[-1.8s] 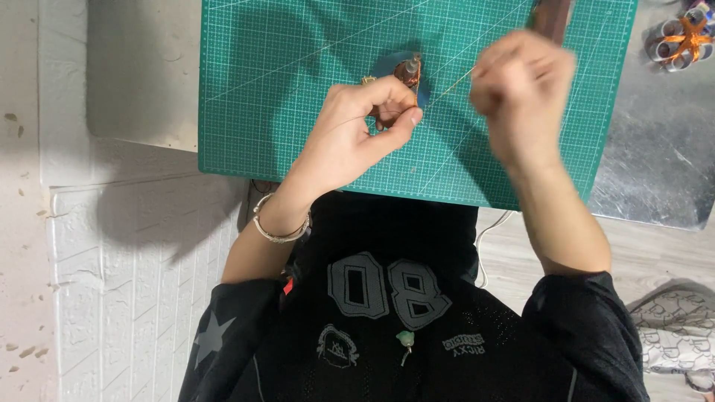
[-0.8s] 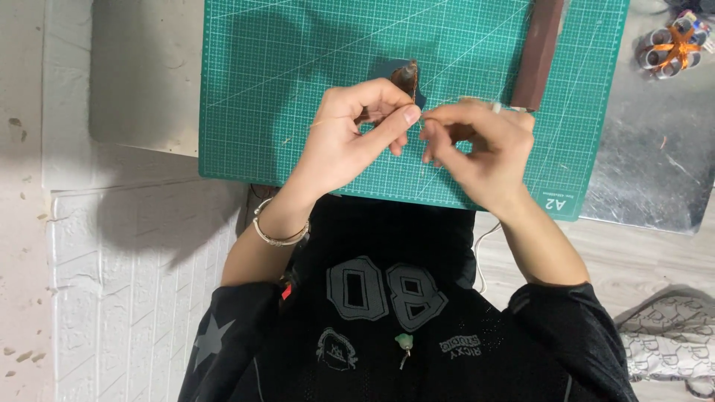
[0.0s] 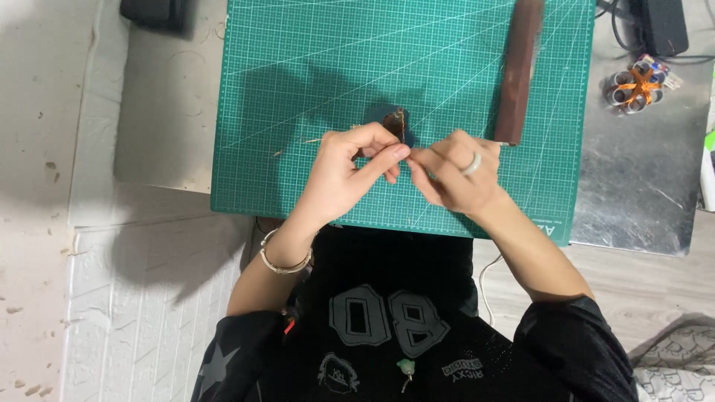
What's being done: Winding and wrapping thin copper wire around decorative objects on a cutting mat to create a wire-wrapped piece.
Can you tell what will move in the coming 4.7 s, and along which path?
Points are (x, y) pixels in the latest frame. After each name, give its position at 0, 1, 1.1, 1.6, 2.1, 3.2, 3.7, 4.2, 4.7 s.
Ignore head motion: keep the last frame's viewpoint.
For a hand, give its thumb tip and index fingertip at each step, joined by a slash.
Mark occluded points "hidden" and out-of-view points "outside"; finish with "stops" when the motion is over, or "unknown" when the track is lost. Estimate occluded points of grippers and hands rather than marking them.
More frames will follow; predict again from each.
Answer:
right hand: (413, 156)/(411, 154) (420, 150)/(419, 143) (427, 151)/(422, 141) (426, 157)/(416, 158) (413, 146)/(418, 160) (421, 159)/(424, 164) (430, 146)/(414, 148) (449, 151)/(443, 126) (496, 272)/(492, 270)

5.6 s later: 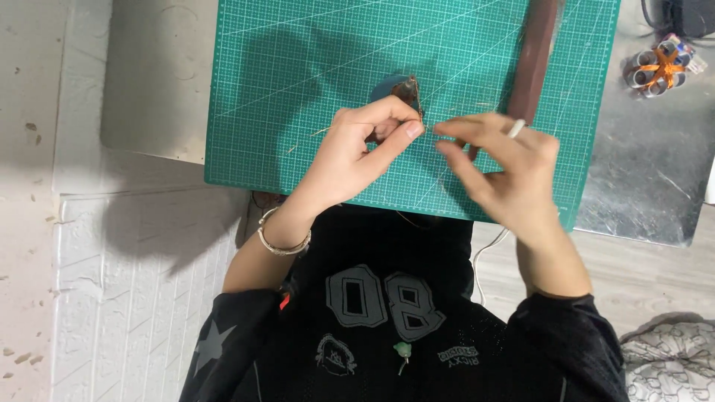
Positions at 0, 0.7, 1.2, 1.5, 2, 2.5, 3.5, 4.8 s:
twisted copper wire piece with loop and long strands: (419, 108) (433, 96) (428, 96) (423, 93) (425, 103) (420, 103) (428, 112) (432, 113)
left hand: (419, 127)/(418, 137) (422, 123)/(431, 121) (424, 123)/(430, 126) (419, 117)/(429, 119) (420, 122)/(429, 126) (411, 124)/(424, 123) (420, 132)/(427, 134) (421, 131)/(426, 137)
right hand: (441, 138)/(441, 128) (426, 134)/(428, 129) (428, 137)/(425, 135) (453, 126)/(450, 126) (444, 120)/(435, 122) (426, 125)/(424, 119) (430, 133)/(426, 135) (438, 131)/(430, 139)

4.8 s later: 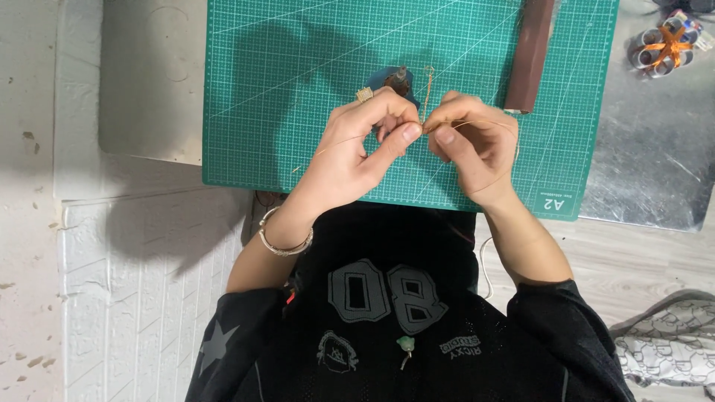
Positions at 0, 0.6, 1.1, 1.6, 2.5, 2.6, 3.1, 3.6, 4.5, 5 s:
twisted copper wire piece with loop and long strands: (426, 106) (426, 107) (426, 104) (429, 103) (437, 108) (437, 108) (435, 107) (433, 101) (418, 92) (409, 75)
left hand: (414, 125)/(419, 131) (412, 126)/(418, 135) (414, 126)/(420, 131) (420, 133)/(429, 131) (419, 136)/(429, 139) (418, 135)/(428, 139) (422, 133)/(432, 138) (422, 131)/(431, 133) (411, 125)/(418, 124) (403, 113)/(411, 105)
right hand: (432, 124)/(425, 132) (429, 131)/(430, 141) (424, 136)/(432, 121) (437, 131)/(434, 131) (432, 135)/(428, 138) (432, 136)/(428, 135) (446, 136)/(435, 145) (433, 140)/(434, 138) (503, 144)/(485, 146) (484, 260)/(466, 235)

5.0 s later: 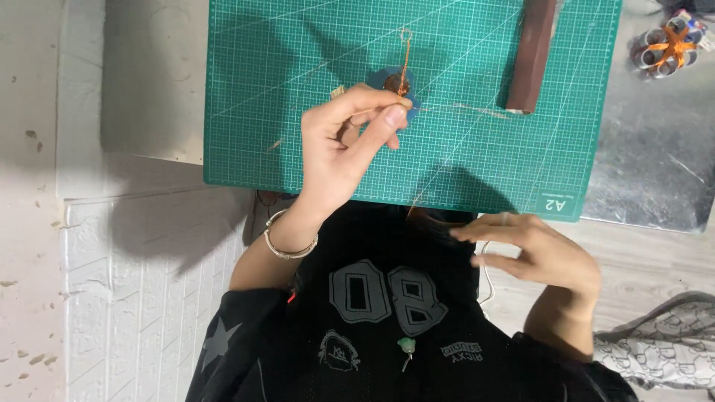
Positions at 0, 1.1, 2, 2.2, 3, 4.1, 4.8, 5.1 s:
twisted copper wire piece with loop and long strands: (403, 78) (405, 92) (411, 101) (412, 99) (406, 104) (380, 79) (423, 106) (429, 107)
left hand: (397, 115)/(406, 108) (401, 121)/(411, 120) (413, 124)/(418, 123) (415, 125)/(419, 125) (410, 127)/(413, 126) (390, 109)/(392, 108) (408, 126)/(421, 143) (403, 129)/(424, 133)
right hand: (480, 261)/(463, 237) (432, 122)/(432, 121) (423, 128)/(415, 134) (428, 127)/(420, 134) (428, 126)/(421, 130) (636, 152)/(618, 160) (443, 112)/(434, 128) (440, 114)/(441, 126)

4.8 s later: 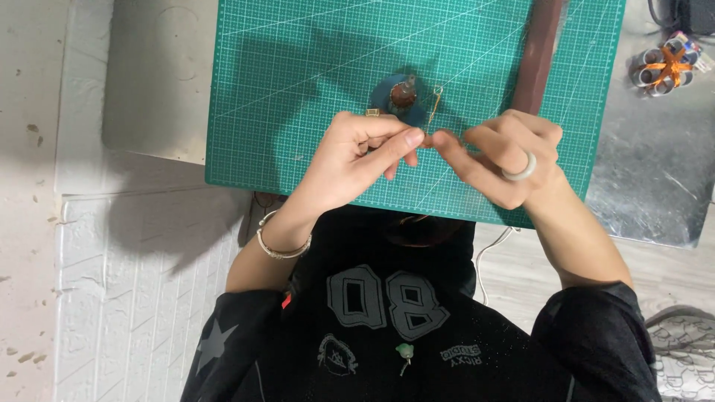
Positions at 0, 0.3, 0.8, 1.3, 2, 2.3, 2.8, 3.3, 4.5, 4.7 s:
left hand: (417, 136)/(428, 153) (411, 139)/(431, 143) (422, 147)/(433, 152) (426, 150)/(433, 156) (425, 144)/(430, 143) (423, 148)/(428, 148) (426, 154)/(434, 150) (420, 153)/(430, 150) (426, 152)/(434, 149) (425, 149)/(433, 146)
right hand: (451, 123)/(441, 138) (447, 124)/(447, 136) (455, 133)/(443, 146) (457, 133)/(444, 141) (441, 143)/(438, 159) (452, 148)/(443, 152) (450, 143)/(444, 153) (445, 136)/(437, 146) (450, 141)/(441, 145) (442, 144)/(439, 149)

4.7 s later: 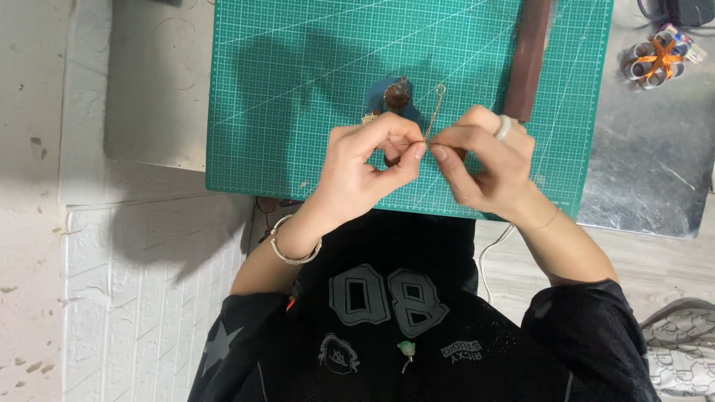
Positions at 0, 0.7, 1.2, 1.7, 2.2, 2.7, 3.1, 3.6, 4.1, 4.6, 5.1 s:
twisted copper wire piece with loop and long strands: (431, 123) (434, 123) (434, 120) (427, 110) (435, 114) (440, 116) (437, 110) (430, 136) (454, 114) outside outside
left hand: (418, 147)/(425, 143) (415, 144)/(426, 147) (417, 145)/(427, 146) (417, 133)/(425, 136) (426, 138)/(432, 145) (426, 138)/(435, 142) (426, 133)/(432, 132) (423, 149)/(429, 152) (435, 146)/(436, 138) (504, 22)/(494, 37) outside
right hand: (435, 141)/(431, 146) (433, 141)/(432, 154) (430, 141)/(428, 155) (439, 131)/(439, 130) (448, 126)/(437, 130) (445, 136)/(436, 137) (442, 125)/(435, 138) (429, 128)/(431, 137) (457, 110)/(461, 125) outside/(521, 7) outside

